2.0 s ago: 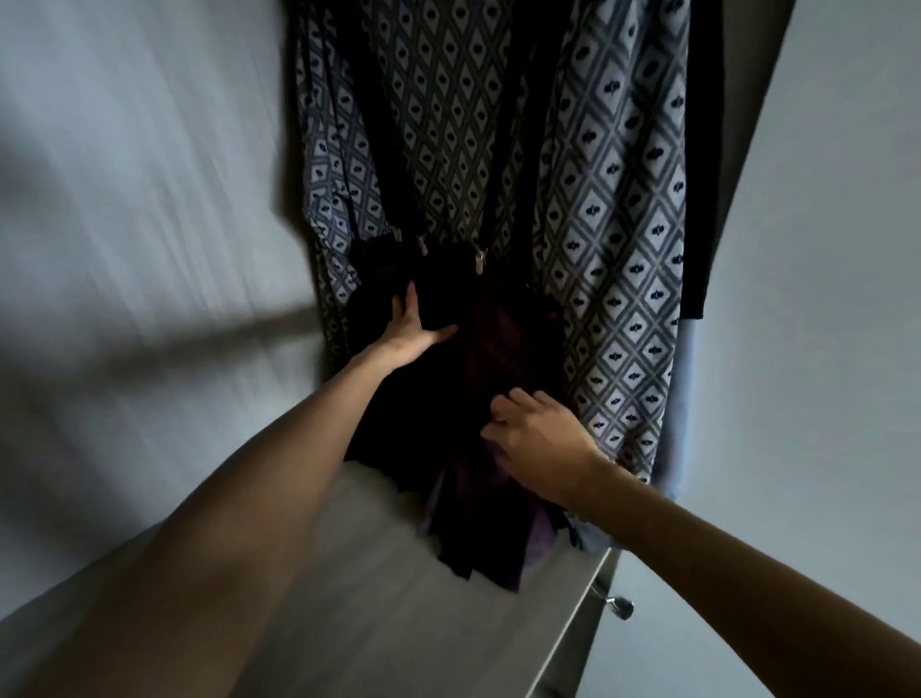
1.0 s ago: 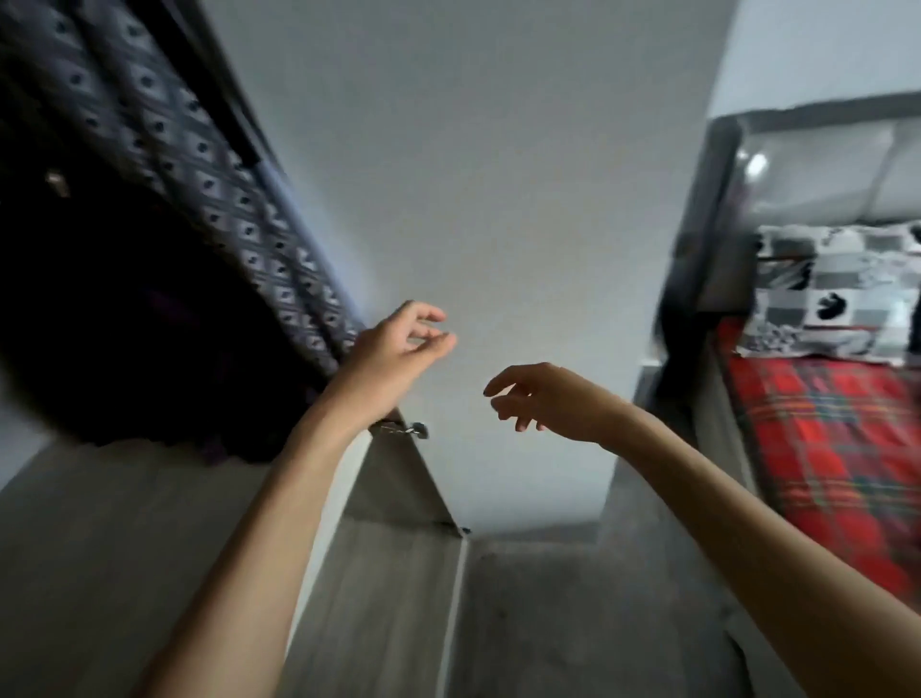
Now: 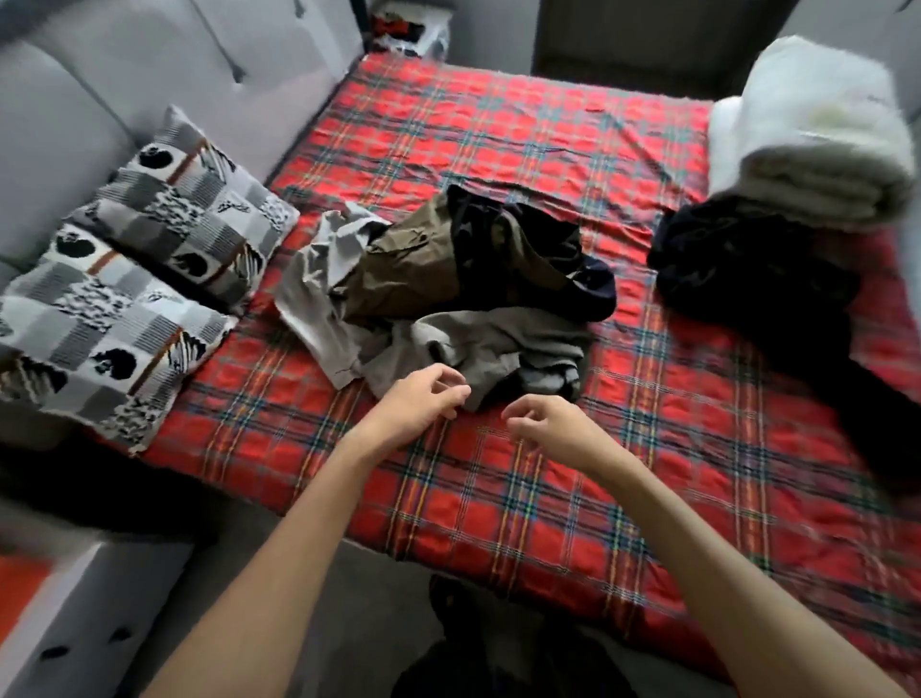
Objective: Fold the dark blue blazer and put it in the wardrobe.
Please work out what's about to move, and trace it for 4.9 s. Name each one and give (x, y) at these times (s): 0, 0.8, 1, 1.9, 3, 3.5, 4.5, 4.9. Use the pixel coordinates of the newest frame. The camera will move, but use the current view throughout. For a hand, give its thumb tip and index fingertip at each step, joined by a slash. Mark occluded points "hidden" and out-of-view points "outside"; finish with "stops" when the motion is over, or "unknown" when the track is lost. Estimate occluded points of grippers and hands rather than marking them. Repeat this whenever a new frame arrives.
dark blue blazer: (547, 266) (547, 266) (547, 266) (547, 266) (536, 249) (560, 5) outside (886, 425)
olive green jacket: (406, 266) (406, 266) (406, 266) (406, 266) (415, 247) (434, 267) stops
left hand: (470, 388)/(469, 386) (527, 348)/(529, 349) (565, 331)/(568, 333) (555, 375)/(541, 360) (444, 234)/(440, 241) (542, 53)/outside outside (837, 298)/(840, 297)
right hand: (511, 421)/(503, 421) (561, 380)/(551, 379) (599, 395)/(589, 394) (650, 394)/(639, 396) (590, 242)/(594, 235) outside outside outside

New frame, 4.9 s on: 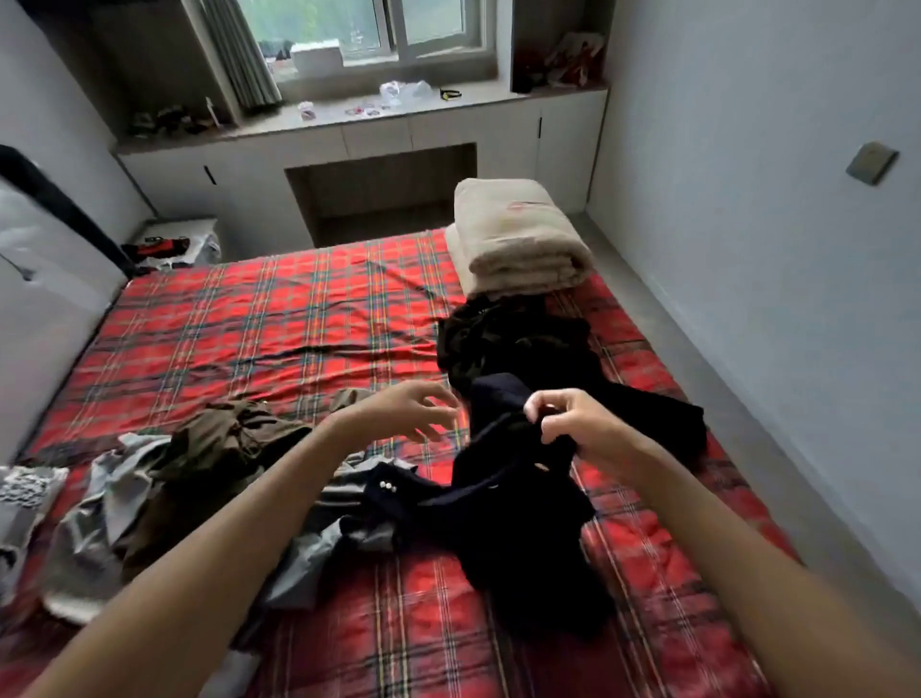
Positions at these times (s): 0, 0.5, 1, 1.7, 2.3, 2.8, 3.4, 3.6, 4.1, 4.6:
dark blue blazer: (511, 511) (539, 532) (559, 493) (480, 432) (477, 436) (547, 444) (403, 455) (373, 466) (388, 395) (492, 339)
left hand: (453, 416)/(458, 413) (519, 551)/(512, 518) (495, 470)/(493, 471) (429, 320)/(417, 298) (420, 460)/(410, 424) (441, 419)/(442, 413) (407, 254)/(402, 260) (319, 260)/(311, 261) (247, 221)/(211, 222) (328, 237)/(295, 238)
right hand: (547, 442)/(536, 424) (599, 551)/(584, 521) (643, 483)/(629, 465) (535, 341)/(511, 293) (537, 272)/(485, 212) (624, 263)/(603, 227) (466, 432)/(451, 384) (447, 363)/(444, 368) (510, 227)/(504, 190) (636, 275)/(653, 193)

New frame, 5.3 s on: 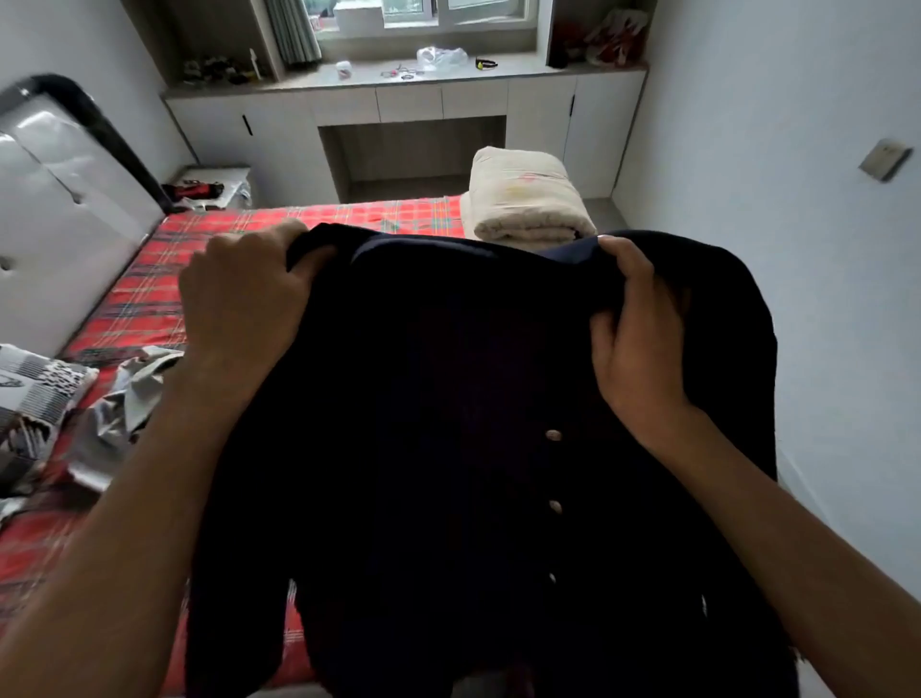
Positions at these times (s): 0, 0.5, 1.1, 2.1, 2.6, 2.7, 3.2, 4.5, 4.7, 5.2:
dark blue blazer: (489, 453) (509, 475) (504, 469) (490, 472) (497, 478) (496, 476) (503, 483) (500, 497) stops
left hand: (347, 238)/(321, 237) (449, 417)/(436, 425) (417, 465)/(384, 452) (410, 541)/(406, 539) (414, 562)/(414, 568) (410, 561)/(414, 565) (414, 558)/(421, 565) (393, 613)/(401, 618) (398, 611)/(396, 621) (410, 482)/(392, 497)
right hand: (607, 304)/(609, 238) (563, 435)/(551, 415) (469, 454)/(469, 440) (504, 544)/(499, 520) (520, 610)/(505, 585) (518, 575)/(514, 569) (544, 608)/(535, 573) (503, 576)/(506, 573) (503, 567)/(501, 566) (478, 478)/(483, 481)

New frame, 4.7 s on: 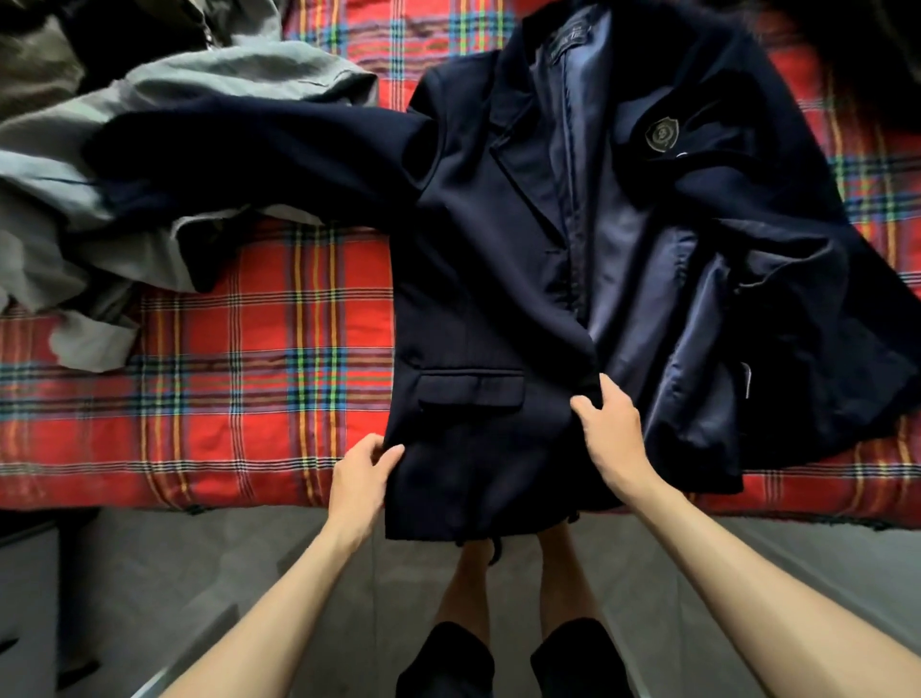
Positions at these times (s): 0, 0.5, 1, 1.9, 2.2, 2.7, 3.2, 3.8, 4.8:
dark blue blazer: (576, 281) (570, 276) (584, 219) (563, 206) (564, 206) (575, 241) (572, 277) (571, 290) (594, 274)
left hand: (399, 448)/(395, 462) (407, 246)/(379, 270) (441, 126)/(398, 96) (361, 88)/(339, 112) (349, 88)/(332, 78) (460, 234)/(431, 199) (408, 425)/(409, 432) (382, 438)/(373, 463) (669, 349)/(635, 299)
right hand: (576, 398)/(573, 397) (543, 241)/(550, 245) (525, 112)/(542, 85) (511, 8)/(503, 22) (518, 15)/(514, 16) (590, 267)/(590, 233) (614, 485)/(613, 496) (580, 464)/(581, 489) (846, 272)/(878, 258)

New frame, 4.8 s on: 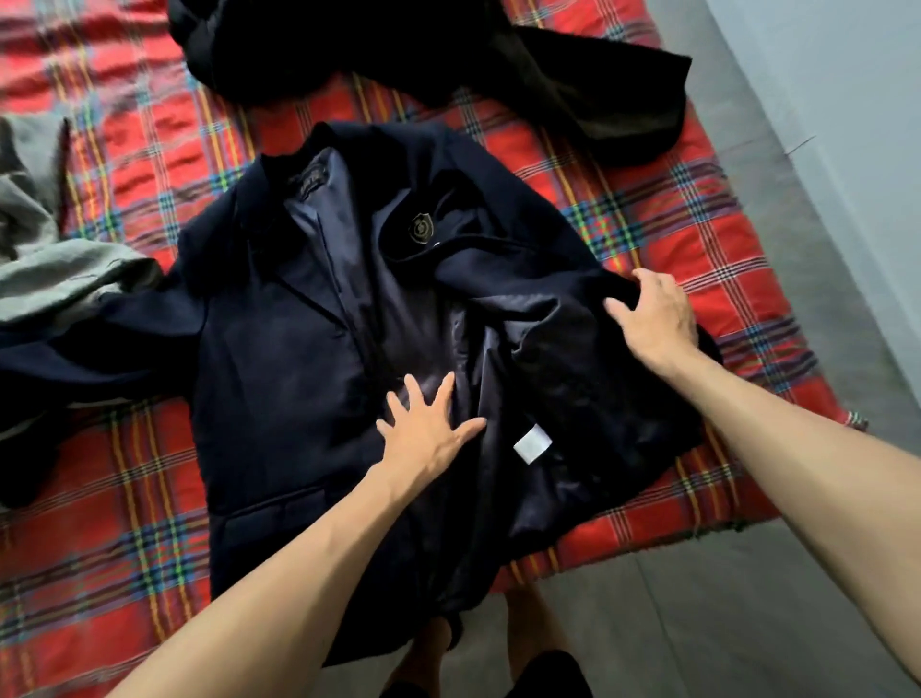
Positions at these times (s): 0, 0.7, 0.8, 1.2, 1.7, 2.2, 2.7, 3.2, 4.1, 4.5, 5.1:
dark blue blazer: (396, 367) (376, 365) (371, 364) (375, 347) (365, 331) (357, 345) (374, 354) (381, 374) (386, 378) (375, 381) (372, 373)
left hand: (480, 419)/(447, 376) (362, 285)/(382, 302) (350, 274)/(365, 296) (376, 219)/(388, 241) (334, 230)/(331, 251) (335, 257)/(321, 249) (389, 445)/(364, 465) (405, 493)/(416, 485) (399, 500)/(387, 510) (373, 423)/(369, 424) (393, 314)/(360, 269)
right hand: (613, 300)/(639, 278) (427, 447)/(420, 432) (444, 373)/(439, 361) (415, 158)/(431, 123) (420, 115)/(437, 97) (396, 198)/(406, 164) (608, 508)/(594, 486) (634, 529)/(618, 488) (496, 520)/(501, 471) (485, 446)/(486, 410) (443, 309)/(440, 264)

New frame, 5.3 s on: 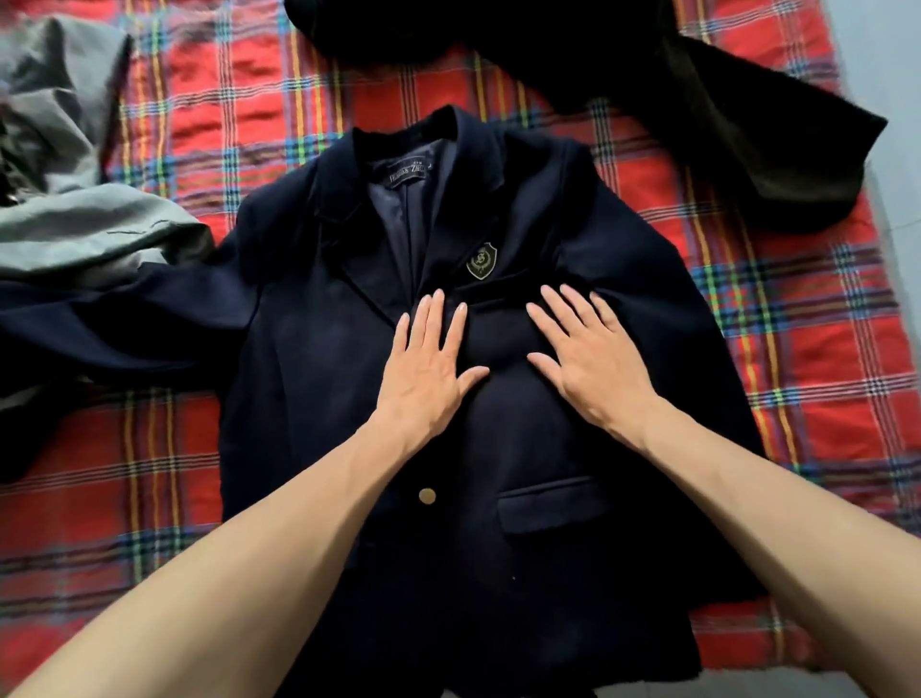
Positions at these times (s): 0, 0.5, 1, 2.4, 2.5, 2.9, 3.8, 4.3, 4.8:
dark blue blazer: (439, 403) (440, 398) (469, 402) (458, 408) (448, 408) (450, 401) (427, 418) (402, 422) (421, 416)
left hand: (483, 365)/(455, 307) (542, 340)/(489, 263) (541, 342)/(485, 263) (539, 348)/(496, 270) (531, 357)/(492, 276) (528, 337)/(496, 275) (334, 326)/(362, 322) (188, 370)/(258, 374) (268, 435)/(277, 460)
right hand: (539, 353)/(542, 308) (623, 312)/(670, 258) (851, 339)/(861, 319) (713, 249)/(703, 250) (731, 188)/(706, 199) (748, 177)/(759, 189) (473, 345)/(486, 332) (345, 537)/(281, 485) (521, 319)/(509, 326)

